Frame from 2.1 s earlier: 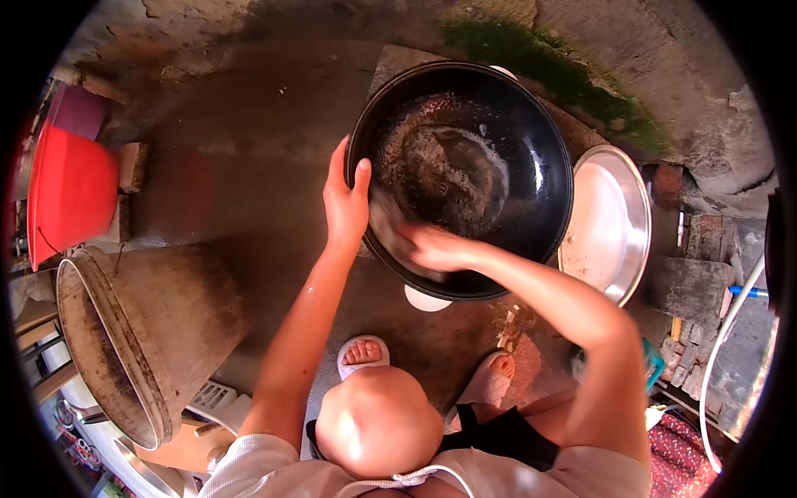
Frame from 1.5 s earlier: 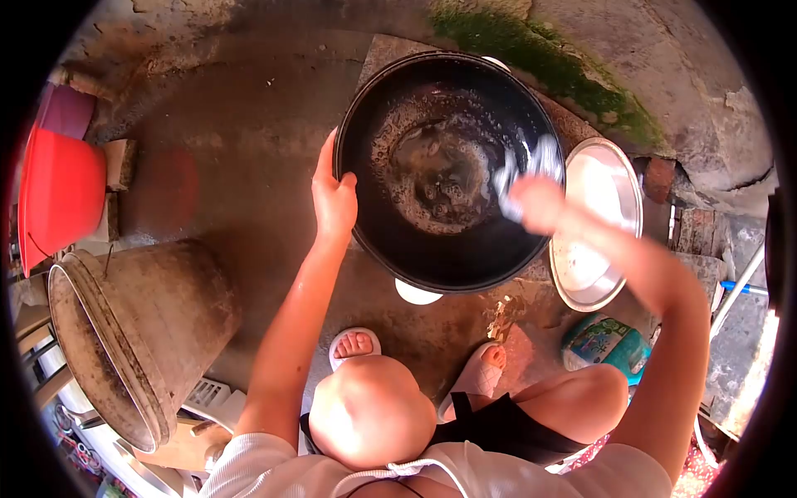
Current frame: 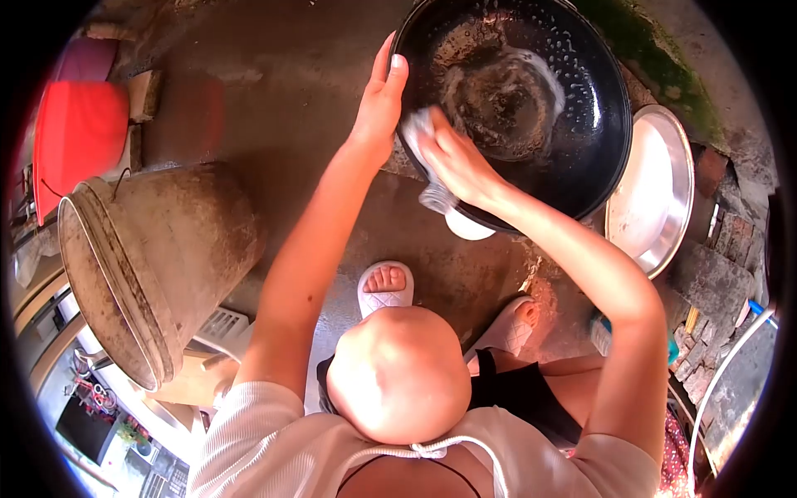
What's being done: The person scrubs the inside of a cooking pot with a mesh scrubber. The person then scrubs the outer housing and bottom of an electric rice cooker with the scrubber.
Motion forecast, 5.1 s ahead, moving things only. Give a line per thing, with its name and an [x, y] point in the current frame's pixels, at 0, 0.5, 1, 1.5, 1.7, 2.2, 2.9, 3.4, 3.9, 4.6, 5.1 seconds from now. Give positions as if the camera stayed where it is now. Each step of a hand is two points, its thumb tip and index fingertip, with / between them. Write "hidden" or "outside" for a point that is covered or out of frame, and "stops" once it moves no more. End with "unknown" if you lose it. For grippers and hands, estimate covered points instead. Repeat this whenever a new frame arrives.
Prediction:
cream electric cooking pot with black interior: [511, 112] [512, 110] [513, 111] [516, 104] [515, 104] [514, 100] [514, 97] stops
silver mesh scrubber cloth: [425, 152] [446, 194] [596, 169] [529, 74] [484, 144] [458, 136] [409, 124] [592, 38] [584, 247] [549, 35] [540, 47]
left hand: [402, 55]/[397, 37] [412, 64]/[398, 37] [410, 92]/[401, 37] [415, 74]/[399, 31] [354, 50]/[394, 34] [363, 52]/[385, 42] [325, 59]/[387, 35] [413, 65]/[397, 32] [410, 68]/[395, 35] [415, 64]/[399, 32] [412, 55]/[398, 34]
right hand: [417, 140]/[421, 130] [457, 218]/[462, 198] [616, 179]/[614, 176] [514, 98]/[521, 77] [496, 158]/[494, 145] outside [404, 190]/[389, 176] [587, 41]/[598, 32] [583, 220]/[592, 222] [547, 43]/[538, 36] [523, 78]/[511, 62]

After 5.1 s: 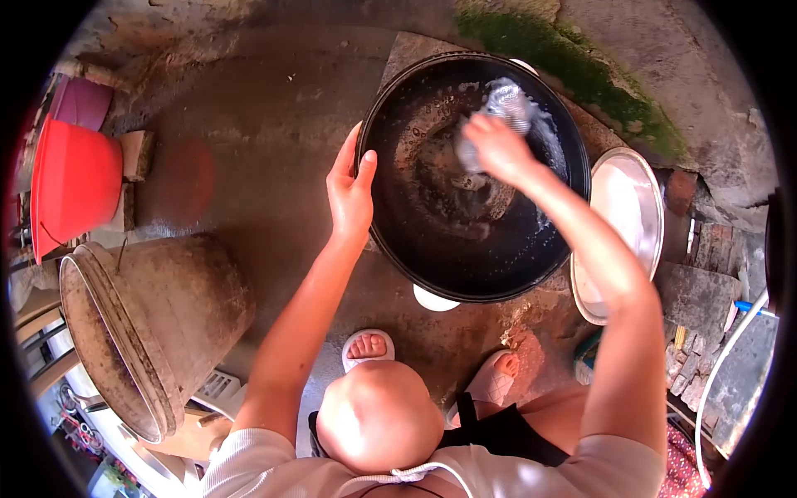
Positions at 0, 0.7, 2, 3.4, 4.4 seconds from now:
cream electric cooking pot with black interior: [473, 177] [469, 183] [467, 192] [451, 176] [465, 174]
silver mesh scrubber cloth: [498, 117] [518, 146] [555, 173] [451, 146] [489, 102]
right hand: [482, 150]/[471, 136] [518, 165]/[510, 155] [582, 190]/[581, 186] [453, 150]/[448, 142] [459, 112]/[462, 113]

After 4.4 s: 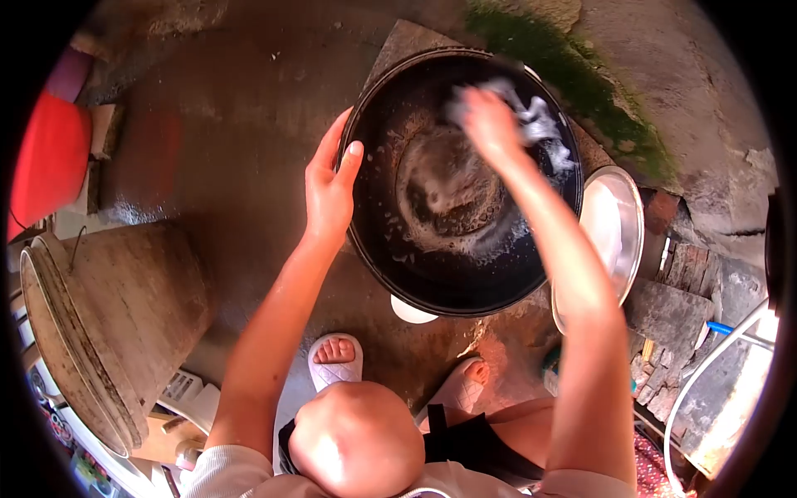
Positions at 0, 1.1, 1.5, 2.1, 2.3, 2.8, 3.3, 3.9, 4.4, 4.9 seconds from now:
cream electric cooking pot with black interior: [461, 182] [471, 183] [466, 189] [467, 192] [460, 197] [458, 211] [469, 202] [447, 226] [444, 234] [462, 208]
silver mesh scrubber cloth: [488, 105] [431, 200] [410, 201] [503, 87] [550, 178] [332, 215] [545, 101] [398, 306] [420, 295] [514, 290]
left hand: [362, 143]/[352, 116] [360, 142]/[350, 115] [355, 139]/[350, 113] [357, 144]/[351, 116] [358, 147]/[353, 118] [343, 138]/[358, 110] [363, 162]/[358, 108] [362, 163]/[360, 101] [360, 175]/[362, 104] [358, 173]/[360, 109]
right hand: [455, 111]/[457, 112] [442, 221]/[439, 219] [424, 214]/[411, 210] [529, 88]/[528, 74] [582, 182]/[584, 174] [347, 245]/[345, 225] [568, 139]/[560, 134] [402, 330]/[386, 316] [413, 327]/[391, 312] [545, 288]/[530, 285]

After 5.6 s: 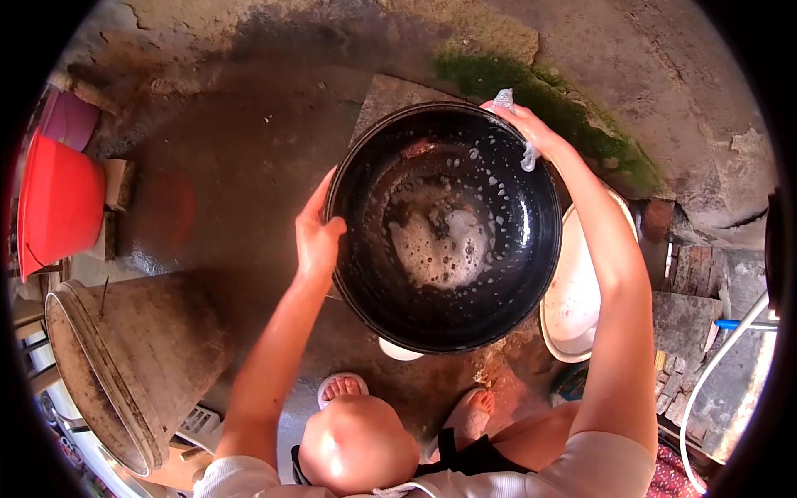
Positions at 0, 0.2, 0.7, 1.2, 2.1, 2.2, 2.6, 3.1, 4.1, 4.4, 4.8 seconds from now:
cream electric cooking pot with black interior: [443, 227] [423, 229] [394, 232] [412, 259] [382, 245] [392, 248] [441, 295] [492, 304] [551, 291] [550, 300] [561, 296]
silver mesh scrubber cloth: [514, 121] [537, 163] [486, 158] [515, 299] [500, 311] [560, 314] [631, 289] [678, 284] [638, 267] [637, 215] [641, 176]
left hand: [342, 224]/[339, 168] [335, 154]/[344, 113] [361, 111]/[352, 83] [380, 132]/[386, 76] [431, 332]/[426, 319] [438, 331]/[430, 322] [478, 336]/[453, 319] [541, 251]/[492, 250] [634, 208]/[594, 200] [646, 211]/[602, 200] [582, 304]/[554, 275]
right hand: [490, 107]/[481, 107] [520, 144]/[507, 140] [485, 172]/[478, 182] [519, 294]/[518, 278] [514, 312]/[522, 301] [572, 314]/[587, 297] [638, 280]/[649, 269] [679, 276]/[684, 266] [633, 287]/[665, 239] [634, 248]/[649, 177] [646, 201]/[641, 153]

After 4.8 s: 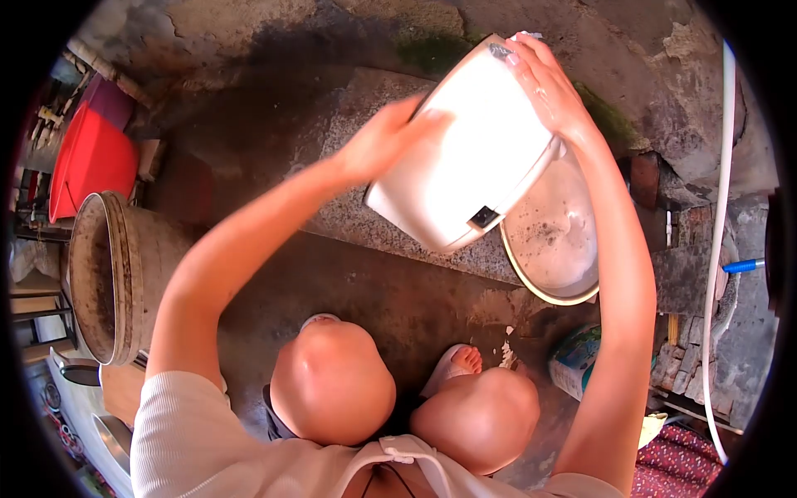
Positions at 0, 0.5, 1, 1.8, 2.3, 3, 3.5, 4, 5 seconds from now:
cream electric cooking pot with black interior: [463, 149] [415, 152] [421, 149] [410, 168] [413, 171] [409, 166] [416, 141] [412, 124] [400, 126]
silver mesh scrubber cloth: [508, 51] [535, 105] [513, 118] [463, 109] [479, 155] [474, 121] [507, 111] [510, 106] [515, 111]
left hand: [440, 110]/[439, 122] [479, 59]/[444, 69] [508, 40]/[468, 82] [412, 77]/[398, 103] [423, 77]/[396, 105] [392, 65]/[372, 90] [336, 56]/[335, 88] [407, 24]/[383, 50] [394, 25]/[375, 50]
right hand: [511, 61]/[510, 41] [539, 98]/[531, 93] [505, 88]/[494, 83] [473, 89]/[471, 66] [454, 166]/[477, 105] [483, 109]/[484, 74] [519, 94]/[518, 70] [512, 105]/[515, 79] [521, 115]/[529, 91]

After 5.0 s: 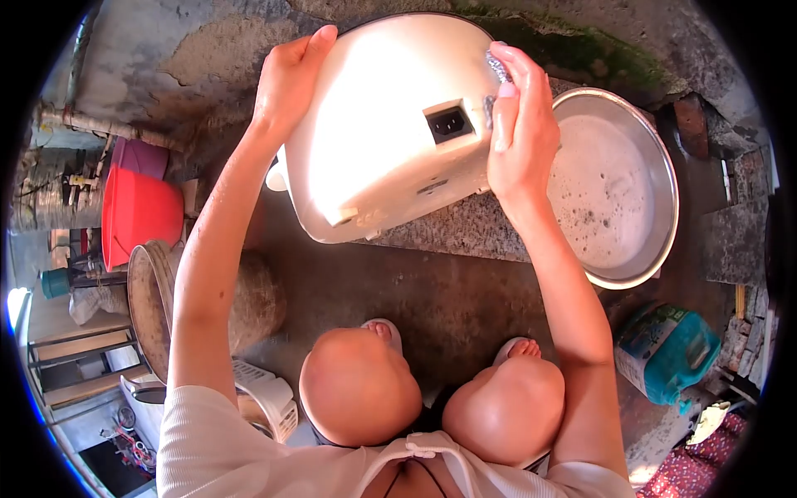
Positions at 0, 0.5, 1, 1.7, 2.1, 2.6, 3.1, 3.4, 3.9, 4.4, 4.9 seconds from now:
cream electric cooking pot with black interior: [392, 127] [396, 128] [394, 127] [405, 120] [405, 128] [410, 122] [400, 130] [398, 122] [406, 129] stops
silver mesh scrubber cloth: [497, 80] [499, 69] [456, 176] [373, 146] [382, 131] [389, 167] [379, 178] [372, 185] [494, 53] [484, 99] [476, 122]
left hand: [334, 31]/[336, 60] [333, 32]/[338, 60] [318, 36]/[321, 65] [331, 30]/[335, 58] [327, 39]/[333, 68] [332, 36]/[332, 71] [319, 50]/[323, 81] [312, 52]/[318, 80] [315, 54]/[325, 89] stops
right hand: [506, 82]/[505, 50] [500, 87]/[493, 55] [474, 188]/[454, 166] [361, 181]/[341, 171] [378, 133]/[345, 123] [317, 190]/[313, 188] [323, 149]/[330, 146] [322, 246]/[317, 244] [497, 34]/[486, 29] [473, 89]/[491, 80] [486, 115]/[478, 102]

